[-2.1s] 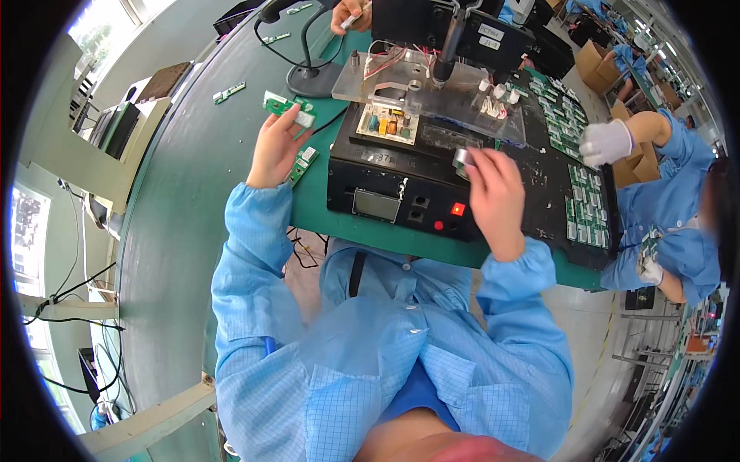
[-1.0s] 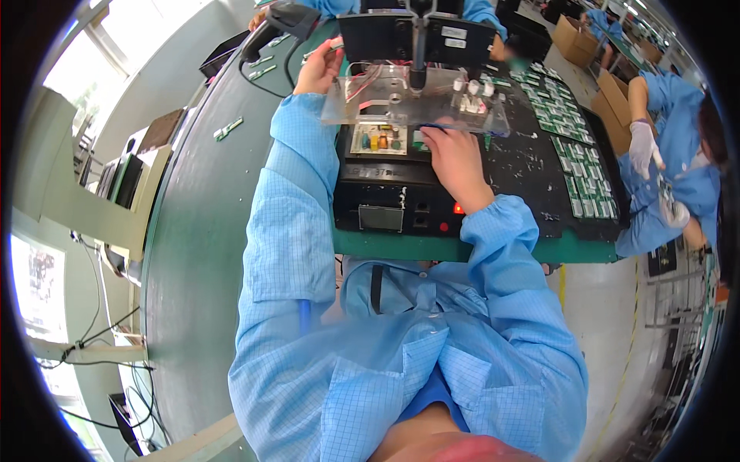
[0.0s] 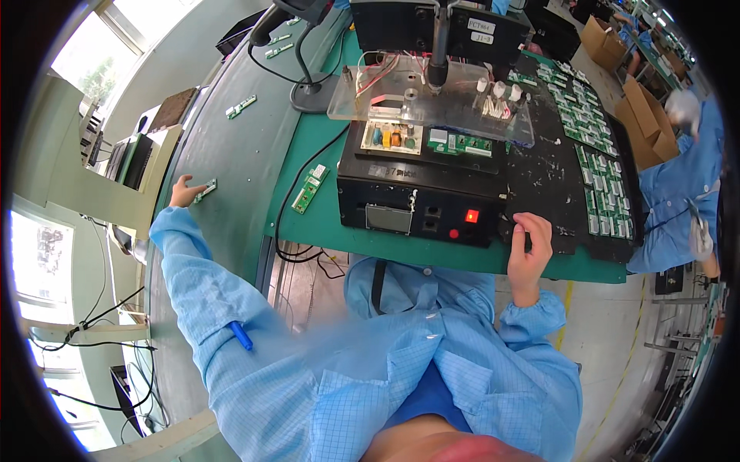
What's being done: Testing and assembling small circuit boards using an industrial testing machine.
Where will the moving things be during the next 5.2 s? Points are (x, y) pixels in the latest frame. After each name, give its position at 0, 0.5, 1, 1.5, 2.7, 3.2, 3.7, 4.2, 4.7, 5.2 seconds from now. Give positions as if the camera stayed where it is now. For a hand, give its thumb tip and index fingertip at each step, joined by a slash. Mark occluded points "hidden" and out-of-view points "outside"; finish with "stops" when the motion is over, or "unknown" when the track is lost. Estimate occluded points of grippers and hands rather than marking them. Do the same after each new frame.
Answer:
small green circuit board: (205, 191) (214, 185) (252, 161) stops
red-handled test press lever: hidden hidden (424, 52) (441, 44) stops
left hand: (201, 185)/(189, 175) outside (421, 50)/(432, 40) (450, 153)/(466, 109) (453, 162)/(463, 110) (451, 158)/(464, 111) (453, 159)/(464, 111) (455, 159)/(465, 113) (458, 160)/(469, 118) (462, 162)/(472, 119)
right hand: (521, 224)/(517, 217) (519, 230)/(515, 221) (546, 241)/(546, 233) (532, 195)/(533, 185) (461, 165)/(484, 116) (461, 158)/(481, 107) (466, 155)/(485, 106) (464, 162)/(478, 112) (467, 162)/(485, 108) (468, 166)/(481, 110)

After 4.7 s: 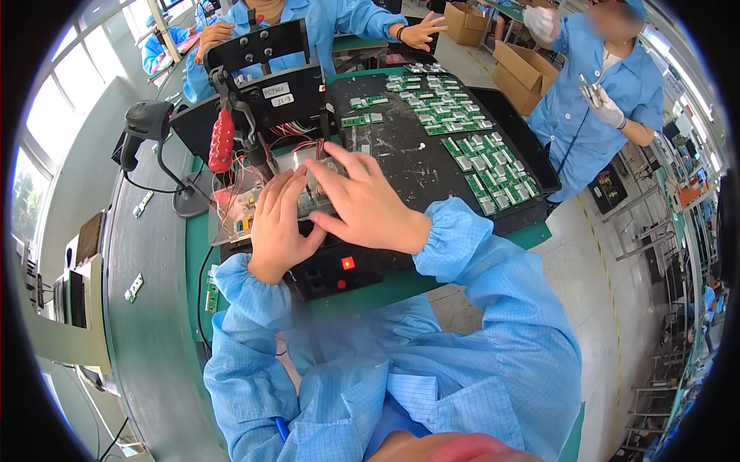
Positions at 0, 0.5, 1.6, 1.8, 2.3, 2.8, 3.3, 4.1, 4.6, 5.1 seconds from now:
left hand: (314, 217)/(303, 177) (318, 216)/(306, 176) (323, 215)/(304, 170) (320, 216)/(304, 169) (317, 217)/(302, 170) (314, 216)/(294, 170) (317, 217)/(299, 169) (307, 220)/(307, 170) (298, 225)/(303, 174) (298, 229)/(308, 173)
right hand: (317, 217)/(311, 161) (320, 220)/(309, 165) (335, 213)/(317, 162) (339, 204)/(320, 154) (333, 209)/(316, 161) (318, 177)/(318, 165) (316, 176)/(321, 170) (322, 177)/(323, 169) stops

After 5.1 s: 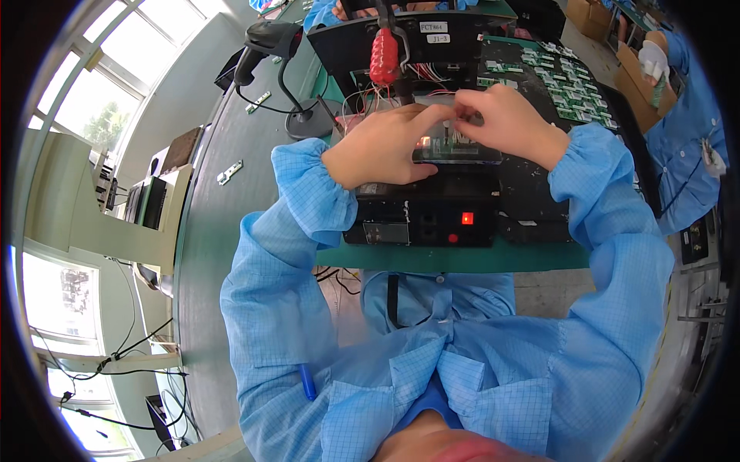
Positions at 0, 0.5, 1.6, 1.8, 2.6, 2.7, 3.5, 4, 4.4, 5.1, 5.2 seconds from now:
left hand: (426, 169)/(450, 115) (428, 163)/(456, 112) (426, 168)/(443, 126) (427, 165)/(438, 126) (476, 186)/(472, 155) (477, 184)/(473, 151) (480, 166)/(499, 134) (480, 167)/(500, 132) (482, 167)/(502, 131) (482, 166)/(490, 143) (485, 167)/(490, 144)
right hand: (459, 126)/(464, 118) (453, 125)/(460, 120) (456, 125)/(462, 119) (455, 126)/(461, 121) (446, 110)/(440, 97) (439, 122)/(434, 110) (453, 121)/(452, 112) stops

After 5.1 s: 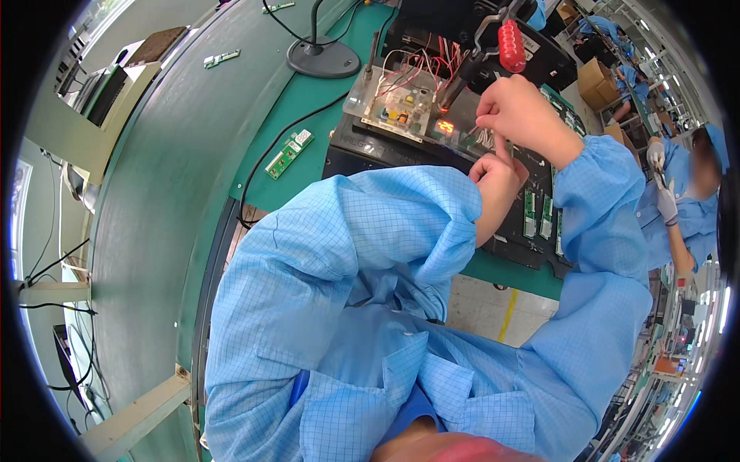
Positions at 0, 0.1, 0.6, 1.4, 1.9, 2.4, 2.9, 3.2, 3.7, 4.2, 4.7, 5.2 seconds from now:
small green circuit board: (464, 135) (464, 135) (464, 135) (479, 147) (298, 58) outside (227, 73) (187, 133) (186, 136) (183, 148) stops
small green circuit board: (530, 215) (530, 215) (530, 215) (530, 215) (518, 222) (515, 228) (448, 141) (444, 134) (477, 147) stops
red-handled test press lever: (511, 47) (511, 47) (510, 47) (620, 73) hidden hidden hidden hidden hidden (521, 10) (494, 41) (494, 41)
left hand: (485, 171)/(500, 155) (487, 173)/(500, 156) (498, 220)/(506, 196) (454, 153)/(456, 124) (311, 51)/(312, 49) outside (236, 61)/(239, 62) (184, 134)/(184, 132) outside (517, 11)/outside (460, 138)/(482, 86) (452, 156)/(492, 98)
right hand: (483, 121)/(484, 112) (483, 121)/(484, 113) (480, 91)/(499, 71) (606, 61)/(597, 67) (522, 236)/(512, 217) (511, 234)/(513, 218) (450, 143)/(454, 131) (442, 134)/(446, 127) (435, 211)/(438, 203) (477, 261)/(480, 255) (486, 212)/(490, 202) (467, 153)/(506, 109)

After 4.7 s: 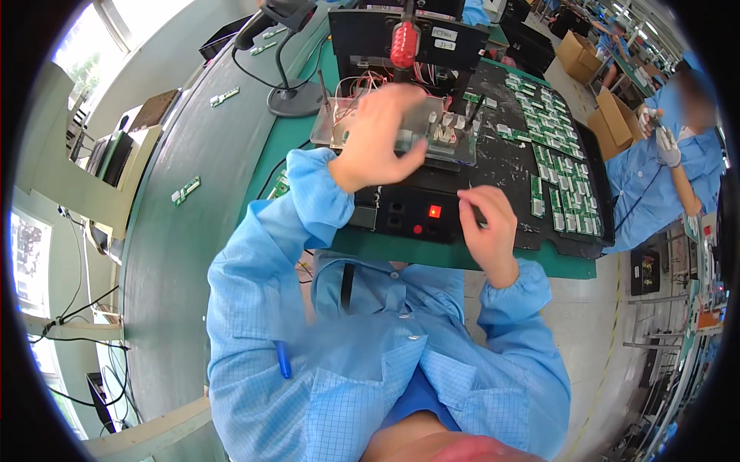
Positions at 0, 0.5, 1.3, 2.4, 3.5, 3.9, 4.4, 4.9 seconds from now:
left hand: (416, 138)/(417, 86) (420, 157)/(436, 93) (420, 157)/(436, 94) (422, 156)/(435, 98) (421, 155)/(435, 99) (421, 157)/(436, 103) (256, 459)/(252, 458) (313, 444)/(291, 454)
right hand: (462, 201)/(463, 190) (430, 150)/(452, 99) (425, 158)/(452, 99) (422, 163)/(452, 100) (454, 150)/(472, 95) (450, 141)/(459, 95) (494, 166)/(500, 150) (491, 168)/(490, 159)

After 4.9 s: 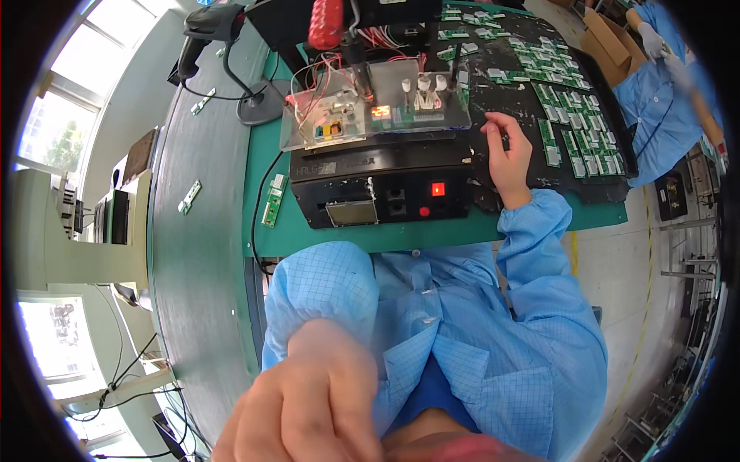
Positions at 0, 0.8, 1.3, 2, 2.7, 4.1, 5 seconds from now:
left hand: outside (409, 124)/(412, 78) (391, 127)/(404, 87) (383, 127)/(406, 79) (406, 129)/(416, 78) (390, 141)/(400, 80) (445, 148)/(421, 97)
right hand: (489, 123)/(486, 113) (424, 87)/(416, 78) (427, 81)/(423, 76) (424, 85)/(423, 79) (416, 90)/(416, 69) (422, 82)/(415, 76) (414, 69)/(409, 57)

